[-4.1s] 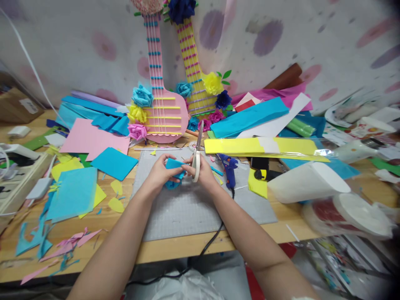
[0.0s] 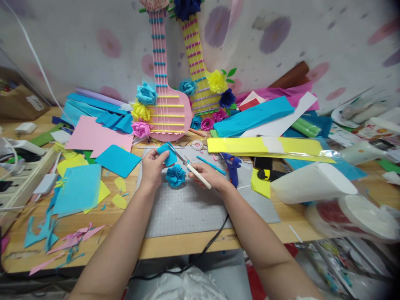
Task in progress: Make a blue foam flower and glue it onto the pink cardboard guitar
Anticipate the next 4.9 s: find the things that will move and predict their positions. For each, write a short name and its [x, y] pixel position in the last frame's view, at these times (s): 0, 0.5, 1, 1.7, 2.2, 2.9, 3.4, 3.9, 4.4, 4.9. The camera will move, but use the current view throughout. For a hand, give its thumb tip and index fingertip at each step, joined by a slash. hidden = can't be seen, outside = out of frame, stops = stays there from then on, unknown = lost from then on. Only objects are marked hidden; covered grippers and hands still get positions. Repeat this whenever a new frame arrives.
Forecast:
white-handled scissors: [190, 167] [190, 167] [191, 167] [193, 162] [197, 153] [209, 152] [207, 149] [205, 151] [191, 167] [192, 166]
blue petal piece: [168, 154] [168, 155] [173, 158] [169, 158] [181, 170] [182, 156] [182, 161] [177, 152] [167, 149] [170, 151]
left hand: [171, 151]/[166, 152] [167, 148]/[163, 152] [172, 151]/[167, 154] [171, 151]/[166, 152] [187, 169]/[184, 169] [187, 159]/[179, 155] [188, 162]/[181, 158] [181, 154]/[177, 153] [170, 151]/[166, 151] [175, 152]/[170, 154]
right hand: [186, 176]/[188, 177] [187, 176]/[191, 177] [188, 176]/[191, 177] [189, 170]/[194, 173] [185, 167]/[191, 165] [191, 155]/[196, 157] [188, 159]/[197, 157] [192, 155]/[196, 158] [188, 178]/[191, 177] [187, 176]/[192, 176]

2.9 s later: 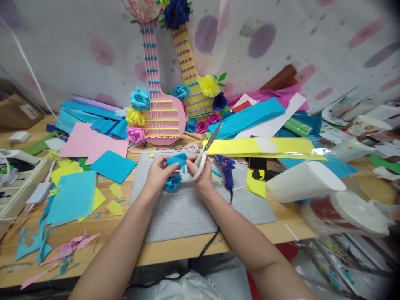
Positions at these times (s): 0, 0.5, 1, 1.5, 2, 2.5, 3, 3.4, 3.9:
white-handled scissors: [203, 155] [200, 152] [199, 154] [186, 170] stops
blue petal piece: [177, 160] [177, 165] [172, 156] [162, 153] [165, 155] [164, 156] [165, 156] [166, 156] [171, 159]
left hand: [181, 163]/[174, 159] [182, 165]/[175, 161] [175, 158]/[171, 157] [164, 156]/[161, 155] [169, 157]/[165, 158] [168, 158]/[164, 159] [168, 157]/[164, 157] [165, 155]/[160, 157] [171, 157]/[165, 161]
right hand: [185, 159]/[191, 160] [183, 162]/[191, 161] [186, 158]/[191, 161] [183, 182]/[187, 180] [181, 179]/[188, 180] [183, 180]/[189, 180] stops

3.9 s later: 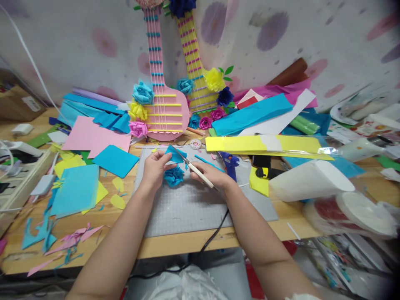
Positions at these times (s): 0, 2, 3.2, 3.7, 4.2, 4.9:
white-handled scissors: [191, 165] [195, 163] [196, 149] [208, 154] [207, 169] [193, 183]
blue petal piece: [174, 155] [164, 155] [167, 146] [180, 150] [171, 156] [158, 165]
curved blue offcut: hidden [179, 160] [179, 160] hidden hidden [162, 154]
left hand: [174, 153]/[167, 157] [166, 152]/[160, 152] [169, 145]/[170, 144] [184, 149]/[184, 148] unknown
right hand: [187, 176]/[191, 176] [189, 165]/[192, 167] [191, 151]/[191, 154] [201, 156]/[201, 158] [196, 168]/[202, 165] [208, 173]/[210, 172]

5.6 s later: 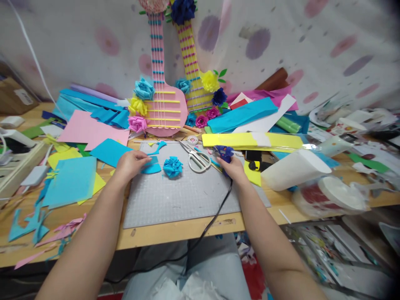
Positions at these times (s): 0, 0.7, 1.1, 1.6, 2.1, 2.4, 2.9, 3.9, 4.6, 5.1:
dark blue hot glue gun: [224, 153] [237, 137] [196, 152] [194, 156] [195, 154] [195, 154] [194, 155] [194, 154] [194, 154] [203, 147]
blue petal piece: [150, 160] [149, 151] [157, 153] [162, 155] [162, 156] [162, 156] [161, 156] [161, 156] [163, 156] [164, 151]
left hand: [152, 158]/[149, 160] [153, 150]/[149, 148] [161, 153]/[158, 155] [165, 155]/[163, 157] [166, 156]/[164, 158] [167, 157]/[164, 159] [166, 155]/[163, 156] [166, 155]/[163, 156] [168, 156]/[164, 157] [166, 152]/[164, 150]
right hand: [217, 158]/[221, 158] [226, 143]/[224, 143] [192, 157]/[192, 159] [190, 162]/[189, 160] [191, 160]/[190, 159] [190, 161]/[189, 158] [190, 162]/[187, 160] [190, 161]/[189, 159] [190, 160]/[190, 159] [197, 152]/[197, 153]

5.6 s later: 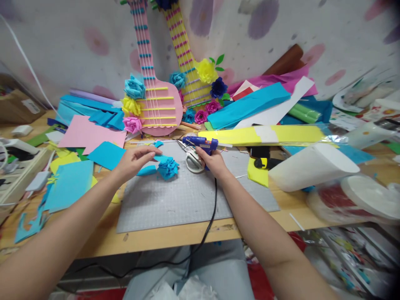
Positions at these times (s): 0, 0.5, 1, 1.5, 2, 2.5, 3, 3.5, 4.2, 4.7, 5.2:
left hand: [160, 154]/[162, 155] [166, 157]/[165, 143] [166, 159]/[168, 143] [168, 160]/[168, 143] [172, 160]/[169, 142] [170, 162]/[166, 141] [168, 163]/[165, 143] [149, 169]/[143, 165] [148, 168]/[144, 168] [145, 164]/[143, 166] [138, 172]/[143, 170]

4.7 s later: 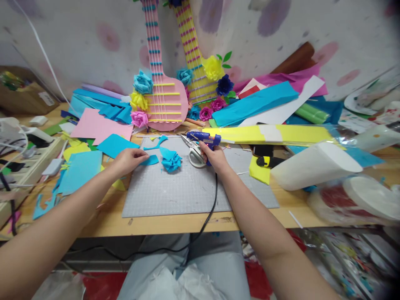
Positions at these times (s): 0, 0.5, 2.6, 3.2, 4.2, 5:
dark blue hot glue gun: [204, 138] hidden hidden [194, 147] stops
blue petal piece: [151, 160] [151, 160] [150, 156] [157, 148] [161, 150] [161, 151]
left hand: [150, 156]/[148, 158] [143, 163]/[148, 162] [147, 160]/[143, 156] [162, 151]/[157, 152] [167, 153]/[161, 154] [168, 157]/[162, 157]

